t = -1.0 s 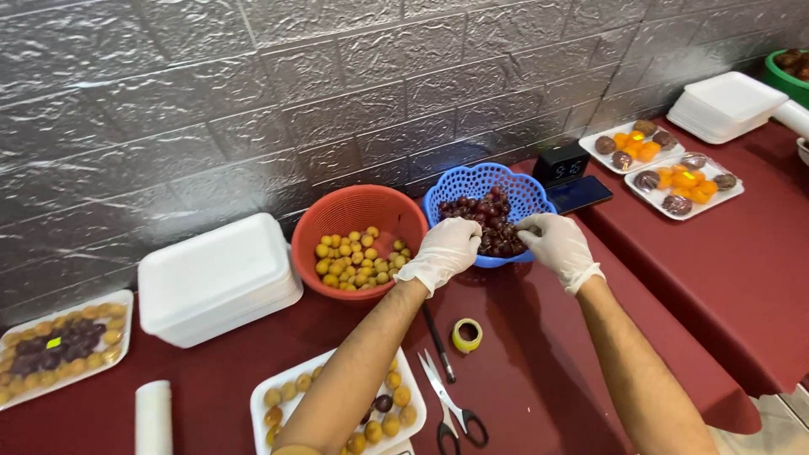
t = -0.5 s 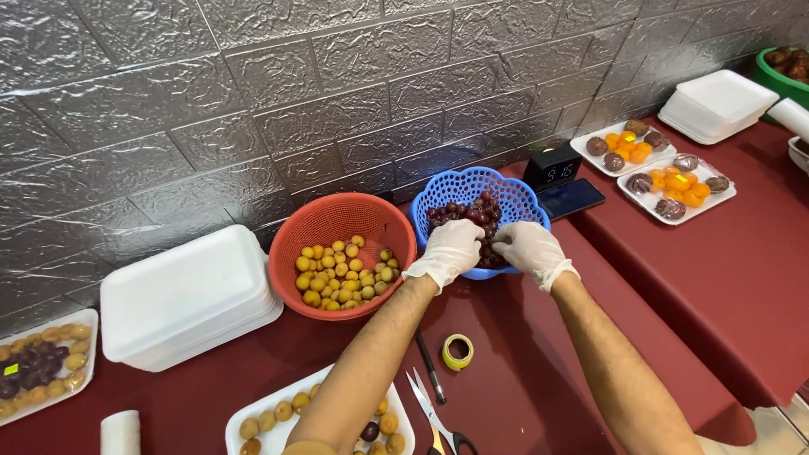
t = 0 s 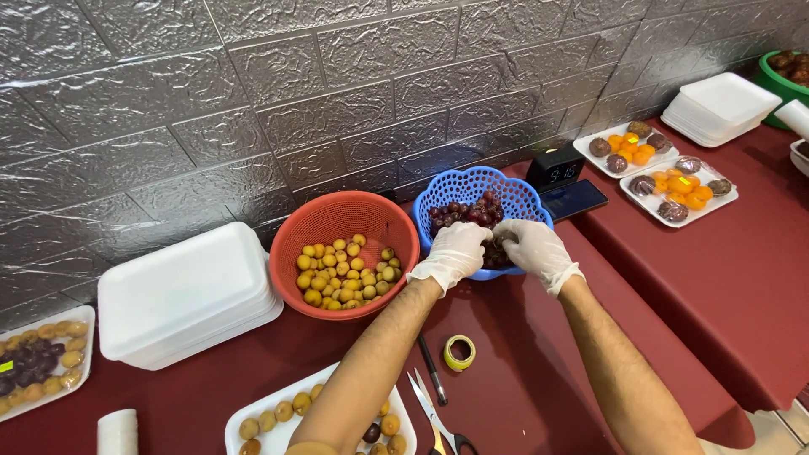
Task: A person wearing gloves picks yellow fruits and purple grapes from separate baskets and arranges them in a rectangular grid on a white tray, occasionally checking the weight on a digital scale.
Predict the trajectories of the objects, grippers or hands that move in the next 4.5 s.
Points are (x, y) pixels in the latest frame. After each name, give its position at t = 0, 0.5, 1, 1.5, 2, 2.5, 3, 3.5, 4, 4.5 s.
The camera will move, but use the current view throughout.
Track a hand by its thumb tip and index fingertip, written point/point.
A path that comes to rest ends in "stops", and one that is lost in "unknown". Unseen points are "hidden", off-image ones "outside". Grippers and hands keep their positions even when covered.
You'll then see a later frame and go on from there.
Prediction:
small handful of purple grapes: hidden hidden (493, 247) (469, 266) (407, 345) (332, 412) (319, 418) (320, 418) (320, 419) (350, 423)
left hand: (482, 247)/(491, 240) (482, 249)/(491, 240) (484, 248)/(490, 238) (461, 275)/(469, 257) (397, 359)/(405, 333) (329, 432)/(331, 392) (320, 431)/(320, 395) (320, 428)/(319, 406) (319, 430)/(318, 402) (315, 420)/(312, 397)
right hand: (501, 242)/(492, 235) (501, 255)/(498, 253) (504, 246)/(505, 243) (478, 266)/(477, 260) (414, 346)/(409, 337) (337, 408)/(334, 403) (319, 419)/(319, 412) (322, 418)/(322, 420) (324, 425)/(322, 418) (334, 414)/(326, 407)

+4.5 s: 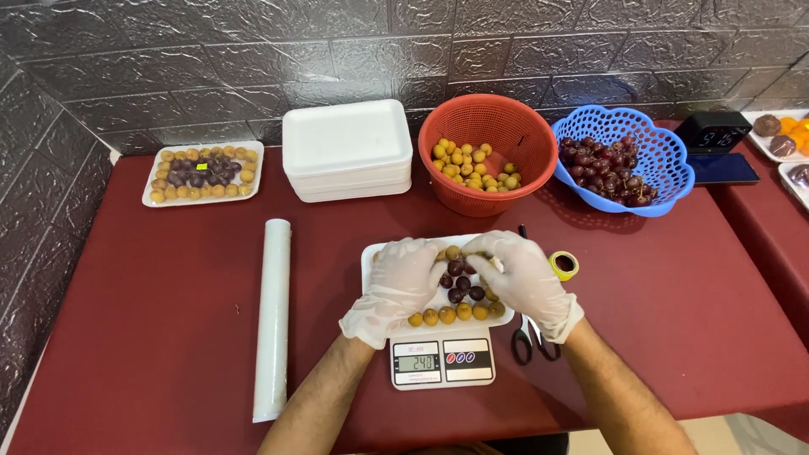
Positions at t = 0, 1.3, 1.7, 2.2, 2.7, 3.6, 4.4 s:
small handful of purple grapes: hidden hidden hidden hidden hidden (606, 179) (474, 260)
left hand: (440, 269)/(438, 254) (600, 149)/(603, 148) (593, 150)/(600, 142) (600, 168)/(599, 171) (599, 178)/(593, 174) (595, 192)/(602, 168) (480, 279)/(489, 246)
right hand: (468, 261)/(463, 254) (639, 177)/(635, 169) (605, 169)/(601, 164) (622, 181)/(615, 176) (613, 191)/(611, 188) (619, 179)/(620, 172) (492, 259)/(487, 252)

